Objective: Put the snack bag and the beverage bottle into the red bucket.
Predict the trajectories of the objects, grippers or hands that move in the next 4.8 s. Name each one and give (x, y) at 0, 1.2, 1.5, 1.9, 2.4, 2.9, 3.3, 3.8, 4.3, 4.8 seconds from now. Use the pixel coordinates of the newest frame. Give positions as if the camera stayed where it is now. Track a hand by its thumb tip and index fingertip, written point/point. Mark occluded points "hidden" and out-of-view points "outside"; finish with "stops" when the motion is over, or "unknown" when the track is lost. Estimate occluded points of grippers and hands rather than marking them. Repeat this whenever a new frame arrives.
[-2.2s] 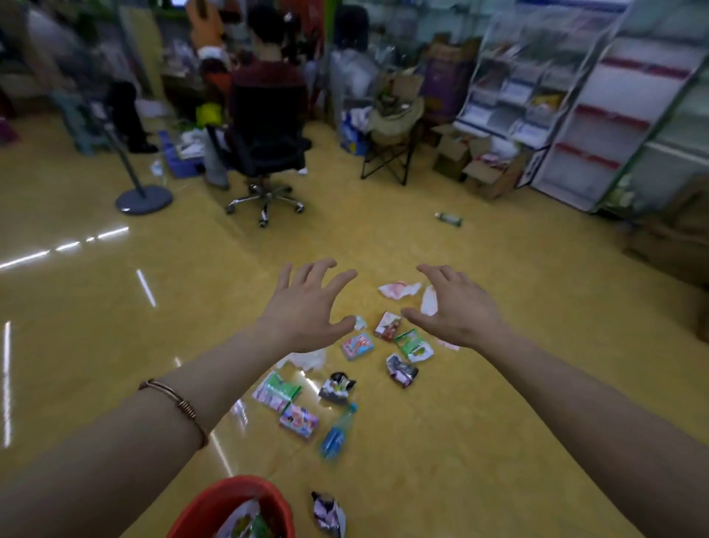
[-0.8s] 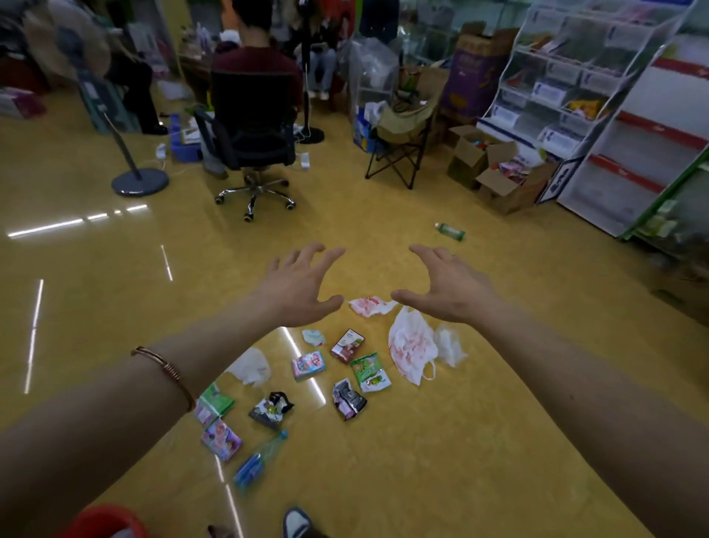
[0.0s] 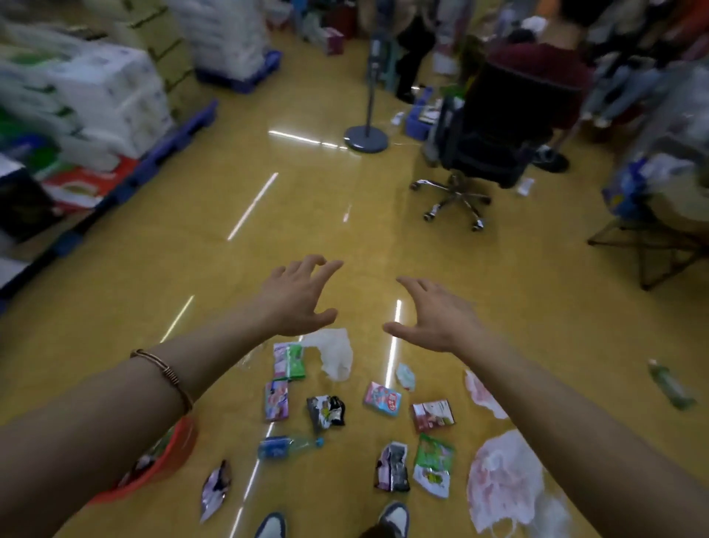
clear bottle with blue cap and label: (287, 447) (287, 447) (287, 447) (287, 447) (287, 447) (290, 447) (292, 444) (293, 433) (281, 381) (190, 296)
black, white and yellow snack bag: (326, 412) (326, 412) (326, 412) (326, 412) (326, 412) (319, 422) (316, 421) (327, 405) (334, 334) (308, 250)
left hand: (341, 308)/(343, 254) (290, 439)/(290, 403) (294, 444)/(290, 406) (289, 462)/(296, 420) (287, 460)/(297, 419) (285, 456)/(295, 424) (286, 455)/(296, 427) (293, 448)/(293, 413) (279, 408)/(273, 360) (217, 313)/(176, 266)
right hand: (382, 321)/(397, 267) (314, 424)/(314, 396) (316, 427)/(313, 398) (324, 430)/(313, 397) (326, 438)/(311, 401) (322, 428)/(312, 406) (319, 423)/(316, 406) (332, 410)/(331, 389) (343, 344)/(338, 315) (317, 268)/(305, 216)

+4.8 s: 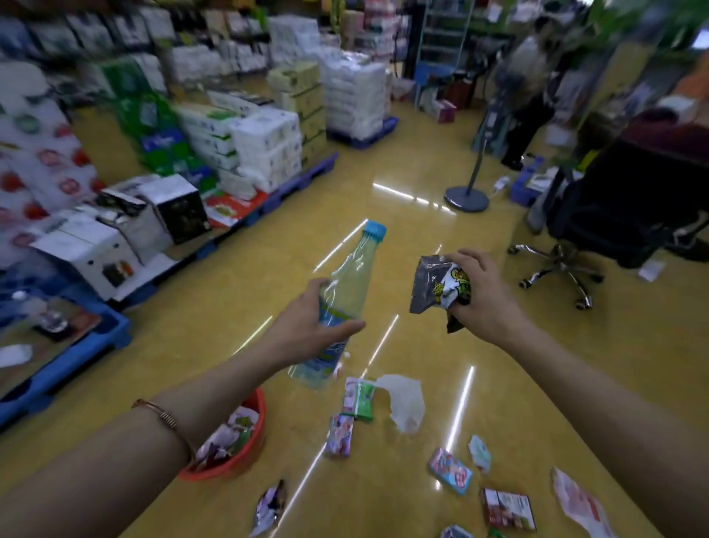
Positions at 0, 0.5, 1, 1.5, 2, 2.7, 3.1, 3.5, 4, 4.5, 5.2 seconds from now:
clear bottle with blue cap and label: (339, 305) (166, 405) outside (87, 370) (145, 348) (207, 406) (213, 413) (218, 437) stops
black, white and yellow snack bag: (441, 286) (309, 343) (186, 383) (203, 355) (221, 358) (234, 420) (237, 421) (247, 420) (247, 420) (247, 420) hidden
left hand: (364, 322)/(333, 278) (201, 415)/(148, 355) (21, 453)/outside (95, 379)/(86, 344) (148, 357)/(144, 331) (206, 412)/(219, 378) (213, 416)/(222, 389) (201, 438)/(220, 432) (229, 392)/(246, 372) (206, 339)/(246, 320) outside/(331, 480)
right hand: (447, 304)/(444, 256) (319, 358)/(301, 312) (177, 396)/(168, 352) (181, 362)/(198, 328) (199, 360)/(221, 337) (219, 416)/(240, 401) (220, 421)/(240, 405) (234, 418)/(250, 402) (239, 396)/(262, 379) (253, 367)/(293, 356) outside

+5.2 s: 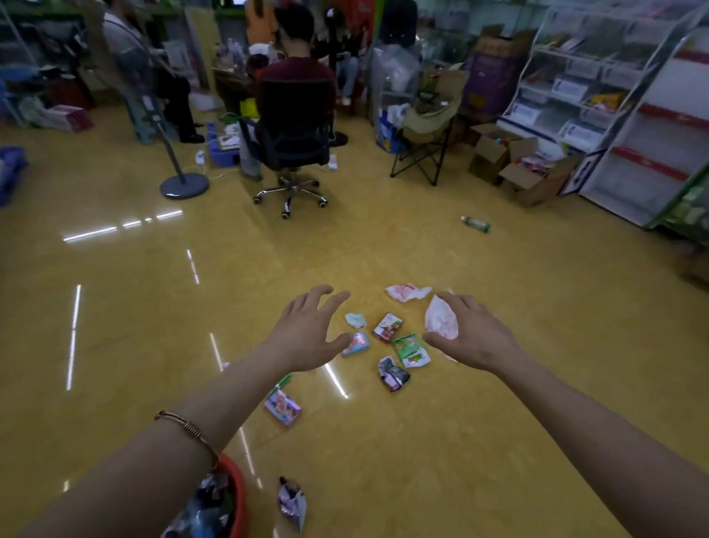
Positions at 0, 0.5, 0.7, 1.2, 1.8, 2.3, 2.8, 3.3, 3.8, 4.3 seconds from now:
black and pink snack bag: (393, 374) (393, 374) (393, 374) (393, 374) (393, 374) (393, 374) (393, 374) (400, 375) (411, 313) (440, 236)
green and white snack bag: (411, 351) (411, 351) (411, 351) (411, 351) (411, 351) (411, 351) (411, 351) (408, 355) (435, 301) (460, 229)
left hand: (354, 332)/(349, 287) (433, 306)/(427, 269) (449, 281)/(443, 254) (441, 222)/(434, 201) (427, 239)/(412, 221) (399, 319)/(385, 303) (403, 356)/(381, 343) (401, 370)/(383, 362) (412, 308)/(402, 300) (440, 233)/(432, 226)
right hand: (422, 330)/(437, 286) (490, 307)/(501, 271) (489, 281)/(500, 249) (463, 222)/(468, 200) (442, 235)/(431, 223) (419, 313)/(410, 302) (405, 349)/(402, 331) (402, 358)/(402, 339) (429, 294)/(425, 286) (456, 222)/(450, 213)

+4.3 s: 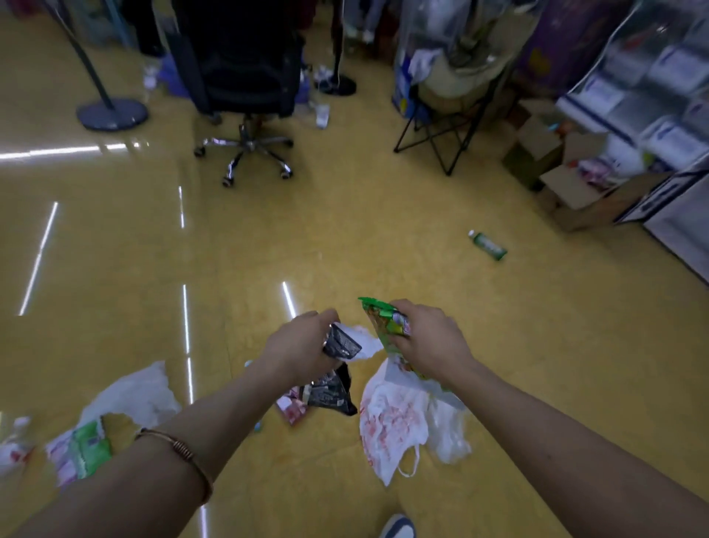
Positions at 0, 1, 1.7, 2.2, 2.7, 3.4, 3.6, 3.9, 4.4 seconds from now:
black and pink snack bag: (336, 367) hidden hidden hidden hidden hidden hidden outside outside
green and white snack bag: (399, 344) hidden hidden hidden hidden hidden outside outside outside

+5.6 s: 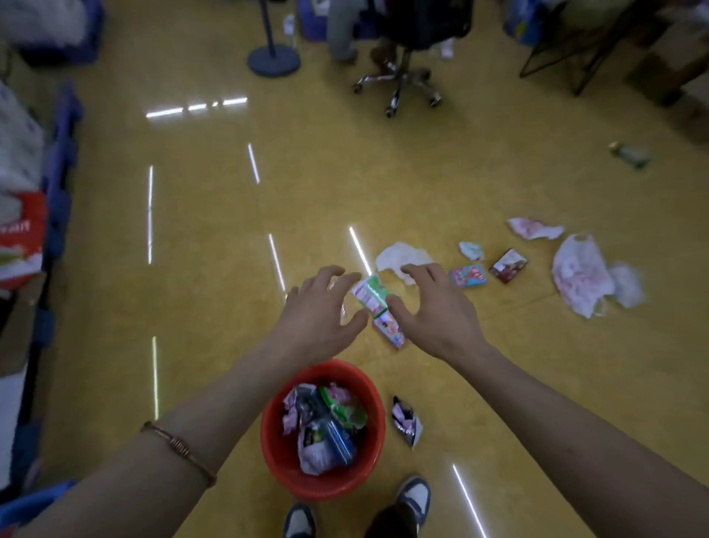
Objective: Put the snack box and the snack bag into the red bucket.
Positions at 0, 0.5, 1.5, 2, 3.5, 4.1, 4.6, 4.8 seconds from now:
left hand: (370, 309)/(361, 270) (520, 232)/(517, 135) outside outside (458, 138)/(419, 123) (398, 284)/(370, 275) (401, 316)/(372, 307) (400, 320)/(370, 310)
right hand: (387, 291)/(400, 260) (579, 201)/(632, 124) outside outside (467, 122)/(435, 106) (406, 272)/(383, 262) (391, 306)/(365, 295) (388, 309)/(360, 294)

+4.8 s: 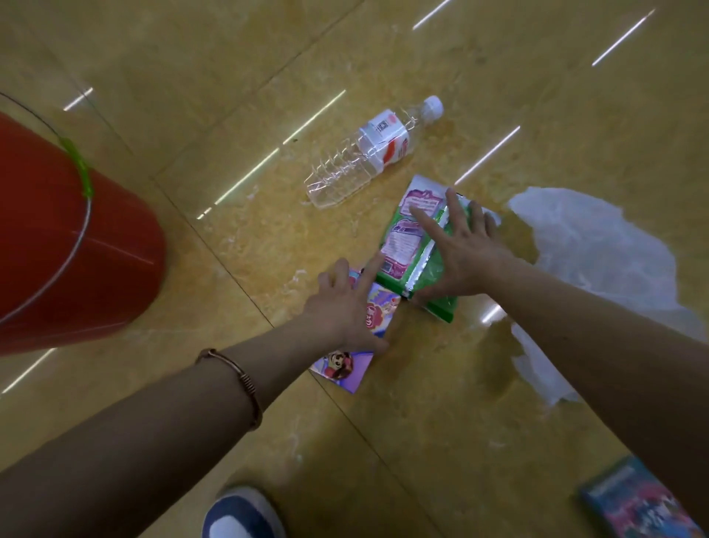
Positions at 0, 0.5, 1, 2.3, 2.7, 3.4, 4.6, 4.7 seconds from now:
purple snack box: (357, 333) (360, 329) (218, 402) hidden hidden hidden hidden hidden
green and pink snack bag: (427, 246) (425, 259) (633, 252) hidden hidden hidden hidden hidden
left hand: (388, 344)/(380, 249) (382, 339)/(382, 260) (298, 466)/(316, 230) unknown
right hand: (407, 299)/(414, 201) (402, 300)/(409, 223) (579, 358)/(593, 156) unknown

